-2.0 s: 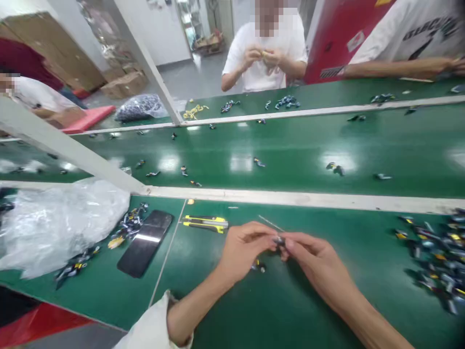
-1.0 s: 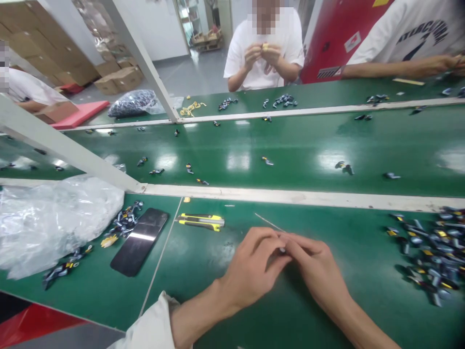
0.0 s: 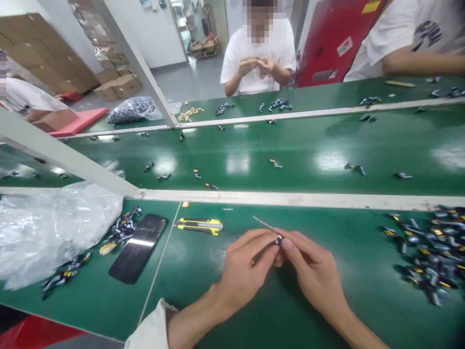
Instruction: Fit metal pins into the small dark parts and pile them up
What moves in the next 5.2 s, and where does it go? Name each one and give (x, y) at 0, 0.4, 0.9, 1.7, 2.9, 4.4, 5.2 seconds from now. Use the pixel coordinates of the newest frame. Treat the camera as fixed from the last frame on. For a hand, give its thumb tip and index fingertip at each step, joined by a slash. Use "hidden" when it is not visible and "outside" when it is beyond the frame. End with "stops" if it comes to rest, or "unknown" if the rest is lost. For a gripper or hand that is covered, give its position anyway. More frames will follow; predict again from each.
blue-gray earbud part: (278, 241) (275, 240) (270, 243) (276, 242) (281, 247) (316, 280) (337, 188)
left hand: (274, 247)/(283, 239) (272, 247)/(281, 236) (271, 245)/(281, 239) (276, 249)/(282, 235) (278, 254)/(288, 246) (308, 304)/(288, 297) (263, 227)/(267, 225)
right hand: (281, 240)/(268, 230) (277, 244)/(273, 237) (275, 249)/(271, 245) (280, 249)/(278, 241) (277, 251)/(276, 277) (296, 282)/(294, 309) (303, 183)/(303, 191)

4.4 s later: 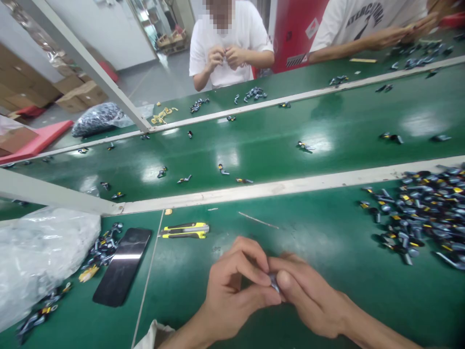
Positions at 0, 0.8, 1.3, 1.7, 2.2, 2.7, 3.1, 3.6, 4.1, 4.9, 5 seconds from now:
blue-gray earbud part: (274, 282) (305, 185) (319, 145) stops
blue-gray earbud part: (185, 179) (185, 179) (185, 179) (185, 179) (185, 179) (202, 177) (222, 186) (249, 246) (232, 242) (222, 257) (222, 252)
dark earbud part with yellow tab: (304, 147) (304, 147) (334, 137) hidden hidden hidden hidden hidden hidden hidden hidden
dark earbud part with yellow tab: (392, 138) (392, 138) (392, 138) (382, 125) hidden hidden hidden hidden hidden hidden hidden
dark earbud part with yellow tab: (244, 180) (244, 180) (244, 180) (265, 175) hidden hidden hidden hidden hidden hidden hidden
left hand: (285, 298)/(268, 294) (246, 223)/(251, 219) (245, 227)/(251, 224) (270, 182)/(268, 165) (259, 186)/(259, 189) (222, 177)/(224, 172) (231, 182)/(228, 175) (263, 224)/(253, 223) (259, 237)/(262, 233) (261, 247)/(269, 231) (261, 249)/(267, 224)
right hand: (275, 276)/(279, 301) (282, 171)/(284, 179) (333, 139)/(338, 132) (370, 131)/(372, 127) (259, 244)/(252, 240) (267, 217)/(261, 216) (262, 214)/(254, 216) (263, 229)/(250, 224) (267, 229)/(259, 224) (261, 236)/(259, 235) (262, 236)/(259, 234)

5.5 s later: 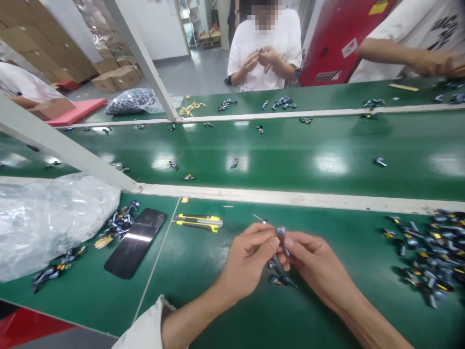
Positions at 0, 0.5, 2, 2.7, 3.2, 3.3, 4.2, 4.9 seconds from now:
blue-gray earbud part: (281, 236) (280, 237) (286, 239) (287, 243) (282, 238) (281, 236) (278, 246) (283, 245)
left hand: (282, 239)/(295, 256) (282, 241)/(283, 246) (273, 247)/(288, 229) (283, 250)/(294, 237) (279, 244)/(288, 232) (279, 244)/(287, 232) (282, 248)/(284, 240) (280, 251)/(289, 241)
right hand: (282, 240)/(274, 239) (283, 240)/(282, 247) (288, 243)/(277, 240) (290, 241)/(277, 233) (285, 240)/(274, 229) (284, 240)/(273, 228) (283, 240)/(276, 235) (283, 247)/(282, 247)

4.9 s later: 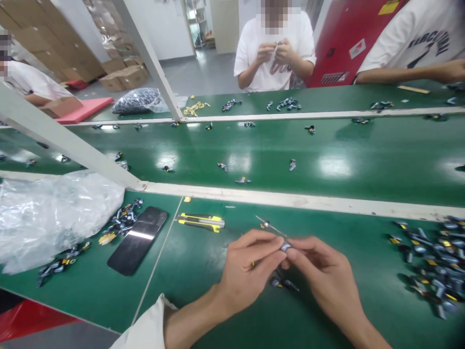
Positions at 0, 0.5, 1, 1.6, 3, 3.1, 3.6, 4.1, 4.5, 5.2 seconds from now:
blue-gray earbud part: (285, 247) hidden hidden (326, 179) stops
blue-gray earbud part: hidden hidden hidden hidden (280, 241) (286, 247) (290, 238) (285, 240) (281, 240) (285, 246)
left hand: (282, 253)/(291, 243) (296, 271)/(288, 265) (276, 229)/(280, 216) (269, 233)/(278, 229) (278, 241)/(285, 239) (278, 243)/(286, 238) (280, 256)/(288, 223) (285, 249)/(296, 245) (282, 245)/(289, 237) (282, 246)/(290, 240)
right hand: (284, 249)/(284, 249) (289, 248)/(299, 271) (290, 210)/(294, 224) (303, 172)/(302, 174) (286, 243)/(282, 237) (285, 243)/(281, 233) (288, 239)/(282, 233) (289, 245)/(285, 243) (290, 242)/(287, 235) (286, 253)/(286, 241)

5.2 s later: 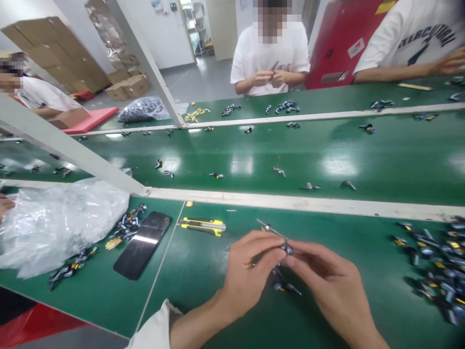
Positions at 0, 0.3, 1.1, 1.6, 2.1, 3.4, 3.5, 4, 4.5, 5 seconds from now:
blue-gray earbud part: (286, 249) (290, 254) (290, 250) (290, 255) (303, 278) (310, 173) stops
blue-gray earbud part: (217, 175) (217, 175) (217, 175) (217, 175) (217, 175) (217, 175) (217, 175) (241, 193) (267, 213) (261, 236)
dark earbud part with yellow tab: (310, 186) (310, 186) (310, 186) (310, 186) (310, 186) (356, 177) hidden hidden hidden hidden
left hand: (281, 249)/(289, 243) (285, 257)/(294, 246) (290, 259)/(296, 248) (287, 265)/(295, 249) (312, 301)/(294, 266) (265, 237)/(275, 234) (270, 240)/(279, 237) (267, 187)/(267, 174) (266, 214)/(269, 213) (271, 237)/(269, 223)
right hand: (286, 257)/(285, 244) (294, 261)/(290, 260) (294, 261)/(289, 257) (292, 258)/(290, 257) (296, 268)/(292, 281) (340, 174)/(348, 172) (335, 173)/(344, 169) (361, 181)/(364, 175) (280, 241)/(280, 245) (268, 244)/(264, 231)

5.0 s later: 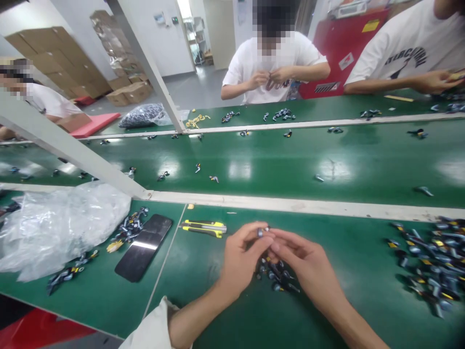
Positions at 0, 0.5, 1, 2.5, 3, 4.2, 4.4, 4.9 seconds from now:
blue-gray earbud part: (262, 233) (278, 235) (272, 234) (272, 235) (270, 240) (264, 237) (263, 233) (268, 236)
left hand: (270, 237)/(269, 224) (272, 250)/(282, 232) (272, 246)/(277, 235) (274, 252)/(285, 242) (276, 252)/(275, 242) (277, 255)/(275, 246) (280, 252)/(278, 246) (277, 253)/(280, 243)
right hand: (268, 243)/(264, 232) (277, 248)/(272, 240) (276, 248)/(273, 243) (278, 249)/(278, 245) (277, 253)/(277, 252) (276, 256)/(275, 251) (279, 253)/(278, 247) (279, 250)/(277, 244)

